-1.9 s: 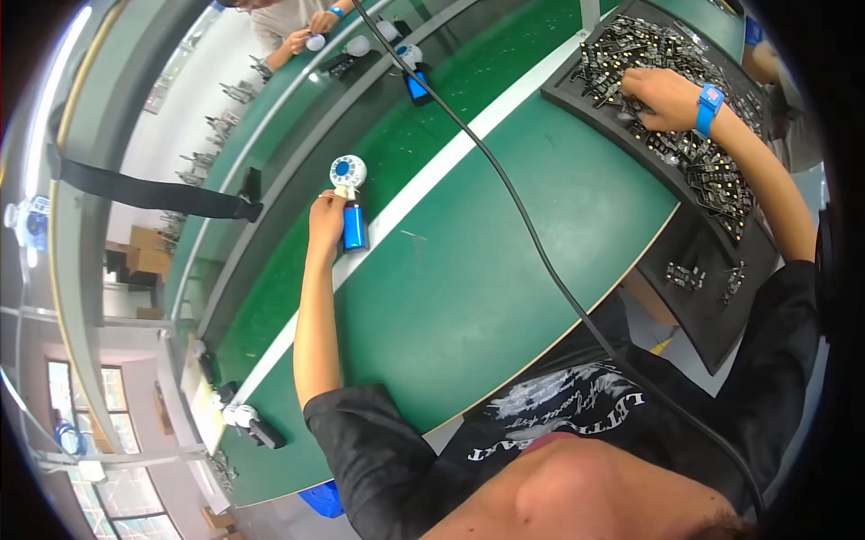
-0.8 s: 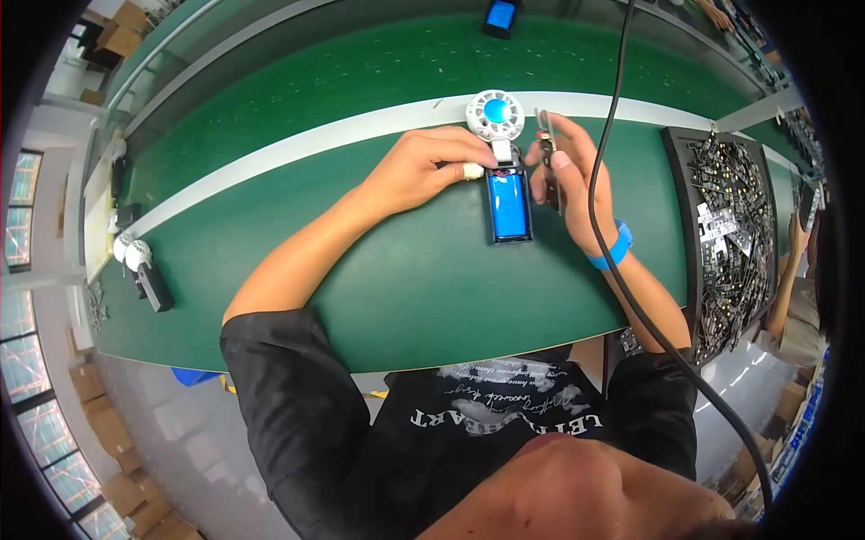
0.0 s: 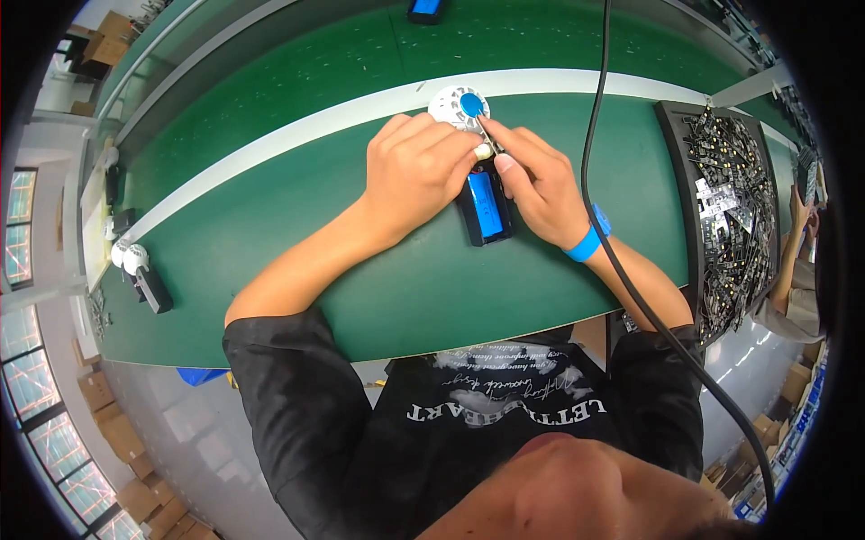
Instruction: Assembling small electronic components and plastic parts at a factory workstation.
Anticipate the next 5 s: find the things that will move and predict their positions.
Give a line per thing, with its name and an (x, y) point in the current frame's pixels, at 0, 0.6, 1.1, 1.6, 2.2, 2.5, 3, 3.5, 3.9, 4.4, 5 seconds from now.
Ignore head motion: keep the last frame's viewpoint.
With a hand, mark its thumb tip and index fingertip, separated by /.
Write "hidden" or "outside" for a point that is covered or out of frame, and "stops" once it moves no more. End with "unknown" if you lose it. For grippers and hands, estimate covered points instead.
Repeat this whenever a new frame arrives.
white handheld fan with blue battery: (476, 169) (450, 153) hidden hidden hidden hidden hidden hidden hidden hidden hidden
white handheld fan with blue battery: (426, 8) (426, 8) (359, 3) (451, 85) (493, 144) (492, 153) (482, 175) (492, 172) (535, 187) hidden hidden
black circuit board: (495, 146) (478, 158) hidden hidden hidden hidden hidden hidden hidden hidden hidden
black circuit board: hidden hidden (695, 130) (573, 120) (533, 134) (506, 134) (499, 148) (489, 149) (481, 160) hidden hidden
left hand: (472, 151)/(470, 148) (438, 118)/(445, 107) outside (438, 86)/(435, 65) (470, 150)/(481, 142) (484, 153)/(486, 142) (477, 154)/(475, 151) (468, 155)/(464, 152) (481, 147)/(492, 135) outside (183, 272)/(158, 273)
right hand: (504, 157)/(484, 119) (550, 172)/(523, 138) (699, 163)/(690, 136) (579, 124)/(557, 96) (536, 126)/(519, 94) (520, 153)/(503, 108) (513, 164)/(492, 123) (506, 164)/(481, 131) (497, 180)/(468, 149) (707, 157)/(709, 126) (690, 97)/(684, 76)

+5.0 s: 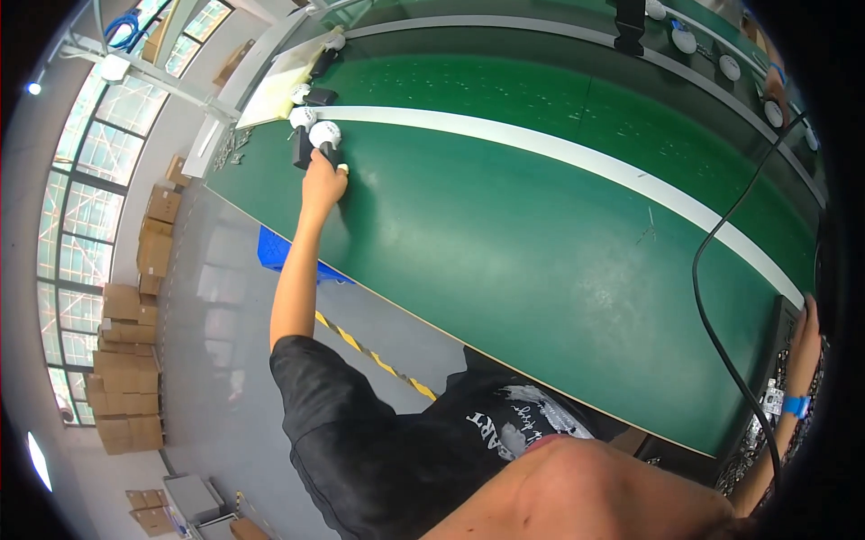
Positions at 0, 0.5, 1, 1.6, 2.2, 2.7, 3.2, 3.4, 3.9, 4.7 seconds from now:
white handheld fan with blue battery: (327, 151) (576, 160) (611, 215) (631, 230) (630, 239) (628, 240) (630, 244) (629, 244) (628, 244) (632, 239)
black circuit board: hidden (687, 300) (681, 303) (639, 237) (640, 237) (640, 238) (643, 254) (638, 246) (635, 247) (646, 252)
left hand: (344, 169)/(321, 152) (516, 170)/(515, 132) (585, 196)/(585, 161) (609, 219)/(617, 203) (620, 224)/(627, 221) (624, 230)/(621, 225) (623, 234)/(621, 228) (624, 234)/(624, 228) (620, 234)/(621, 229) (614, 236)/(624, 229)
right hand: (806, 315)/(811, 293) (686, 339)/(670, 314) (687, 325)/(698, 281) (639, 250)/(653, 202) (638, 263)/(644, 217) (639, 267)/(642, 222) (641, 269)/(644, 223) (640, 271)/(642, 226) (638, 275)/(639, 228) (643, 264)/(648, 220)

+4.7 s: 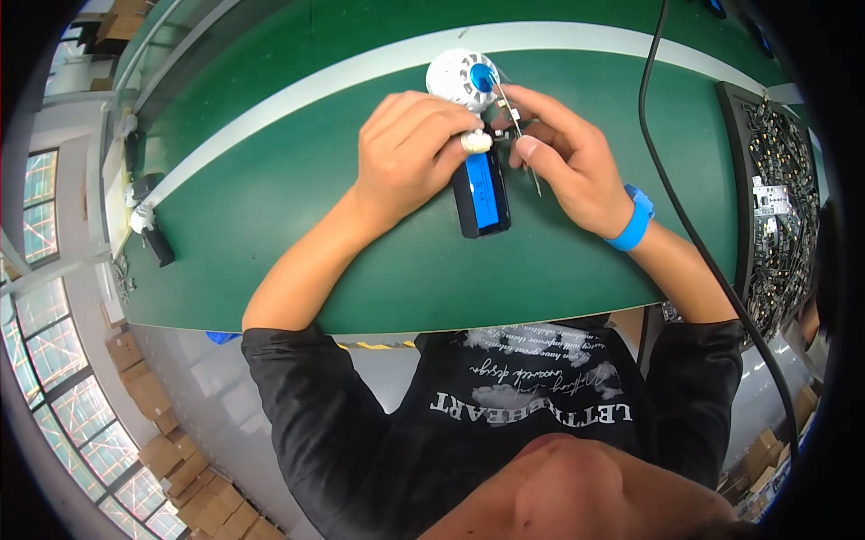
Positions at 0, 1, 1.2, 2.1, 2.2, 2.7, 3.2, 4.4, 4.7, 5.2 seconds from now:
white handheld fan with blue battery: (150, 235) (150, 235) (150, 235) (505, 121) (528, 130) (535, 112) (536, 128) outside hidden hidden
white handheld fan with blue battery: hidden outside outside outside outside outside outside outside outside (454, 42)
black circuit board: (518, 131) (508, 113) (508, 117) (549, 114) (556, 119) (557, 96) (548, 102) hidden hidden hidden
right hand: (522, 148)/(498, 92) (515, 128)/(490, 84) (516, 131)/(489, 85) (549, 123)/(530, 70) (561, 124)/(544, 72) (563, 121)/(551, 68) (563, 137)/(547, 79) (766, 206)/(755, 171) (769, 212)/(769, 176) (596, 89)/(573, 47)

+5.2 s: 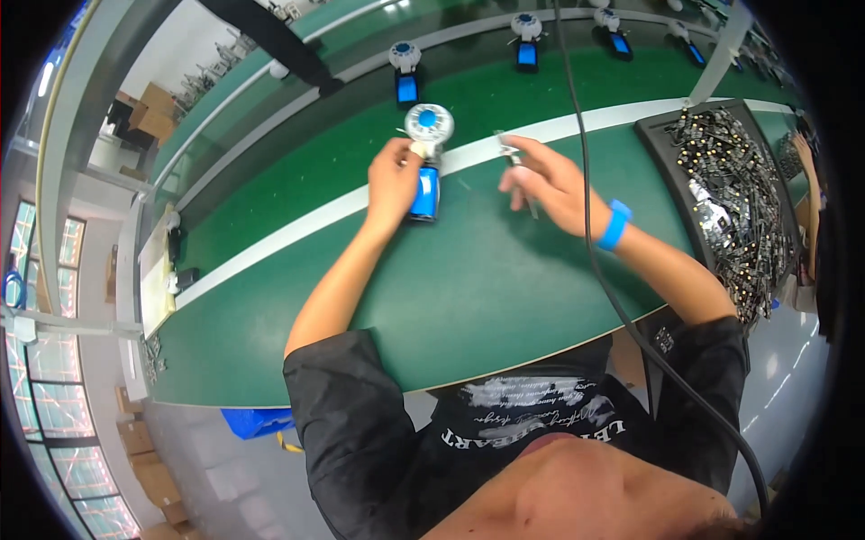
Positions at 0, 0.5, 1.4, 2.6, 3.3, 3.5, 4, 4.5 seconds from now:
white handheld fan with blue battery: (426, 162) (425, 209) (422, 225) hidden hidden hidden hidden hidden
white handheld fan with blue battery: (406, 74) (406, 74) (406, 74) (295, 125) (451, 201) (452, 208) stops
black circuit board: (518, 171) (478, 183) (464, 190) hidden hidden hidden hidden hidden
black circuit board: hidden hidden hidden (703, 149) (585, 240) (577, 239) (484, 212) (490, 209)
left hand: (418, 151)/(419, 151) (446, 191)/(453, 181) (450, 197)/(447, 196) (307, 126)/(290, 128) (440, 191)/(434, 180) (443, 193)/(442, 182) (452, 207)/(450, 196) (441, 221)/(450, 205)
right hand: (516, 172)/(500, 147) (478, 182)/(463, 154) (477, 205)/(456, 171) (705, 174)/(701, 155) (609, 234)/(599, 208) (588, 254)/(578, 223) (485, 226)/(480, 189) (488, 215)/(478, 181)

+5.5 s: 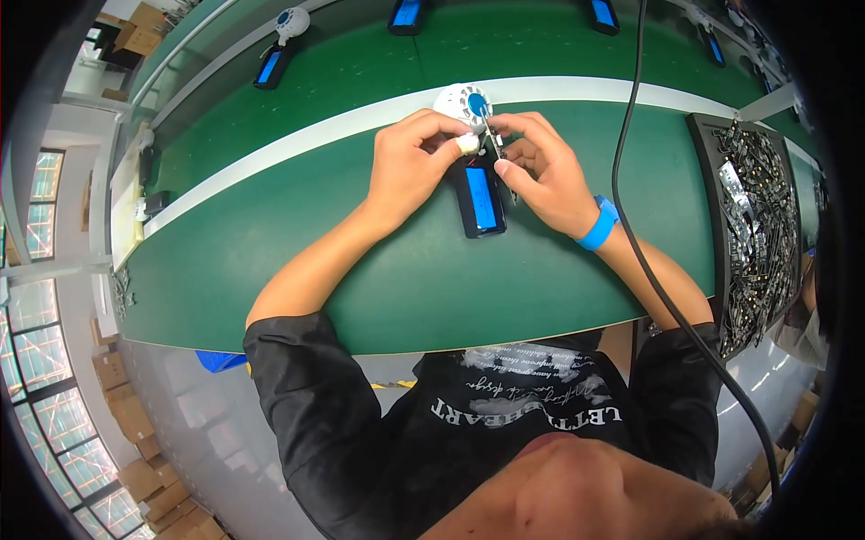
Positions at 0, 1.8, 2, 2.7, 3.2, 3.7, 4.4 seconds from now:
white handheld fan with blue battery: (278, 49) (278, 49) (200, 81) (435, 133) (495, 161) (497, 164) (527, 166)
black circuit board: hidden hidden (719, 173) (612, 175) (584, 175) (522, 154) (554, 152)
left hand: (467, 146)/(466, 130) (240, 25)/(234, 24) (205, 93)/(187, 91) (425, 162)/(398, 124) (479, 160)/(489, 142) (494, 153)/(500, 144) (531, 152)/(539, 149)
right hand: (503, 166)/(490, 125) (679, 166)/(670, 120) (730, 201)/(728, 166) (635, 189)/(616, 177) (593, 191)/(584, 146) (532, 172)/(516, 120) (565, 172)/(548, 124)

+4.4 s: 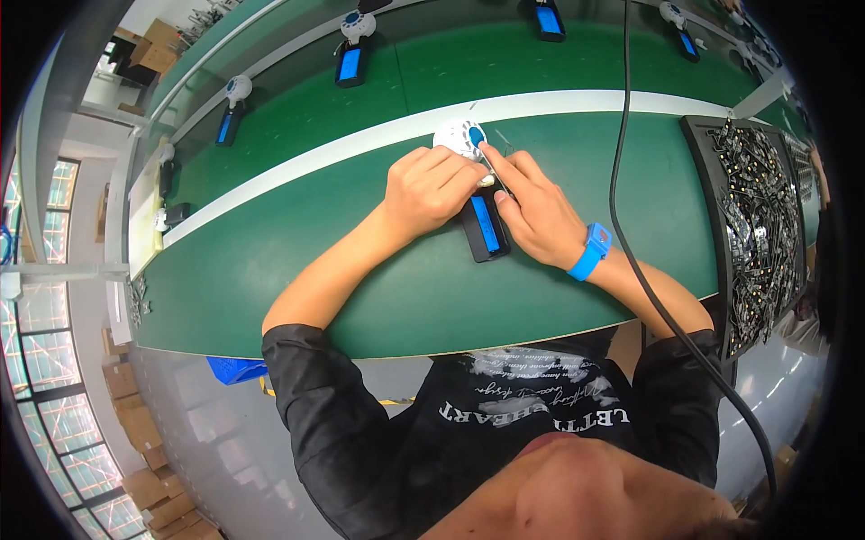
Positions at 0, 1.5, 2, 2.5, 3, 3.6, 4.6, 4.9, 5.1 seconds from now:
white handheld fan with blue battery: (231, 111) (293, 54) (357, 47) (314, 145) (274, 154) stops
white handheld fan with blue battery: (353, 49) (353, 49) (362, 66) (317, 200) (287, 222) stops
white handheld fan with blue battery: (546, 18) (546, 18) (546, 18) (546, 18) (464, 14) (607, 112) (601, 132) (598, 132) (595, 131)
black circuit board: hidden hidden (735, 188) (694, 119) (615, 117) (607, 113) stops
left hand: (472, 177)/(475, 174) (296, 68)/(275, 74) (358, 93)/(328, 54) (333, 192)/(289, 152) (429, 12)/(410, 8) (576, 103)/(576, 100) (590, 125)/(592, 115) (587, 122)/(591, 117) (581, 120)/(585, 119)
right hand: (508, 195)/(487, 147) (730, 198)/(730, 164) (741, 203)/(734, 171) (698, 129)/(688, 94) (620, 123)/(613, 96) (613, 115)/(594, 89) (613, 137)/(598, 98) stops

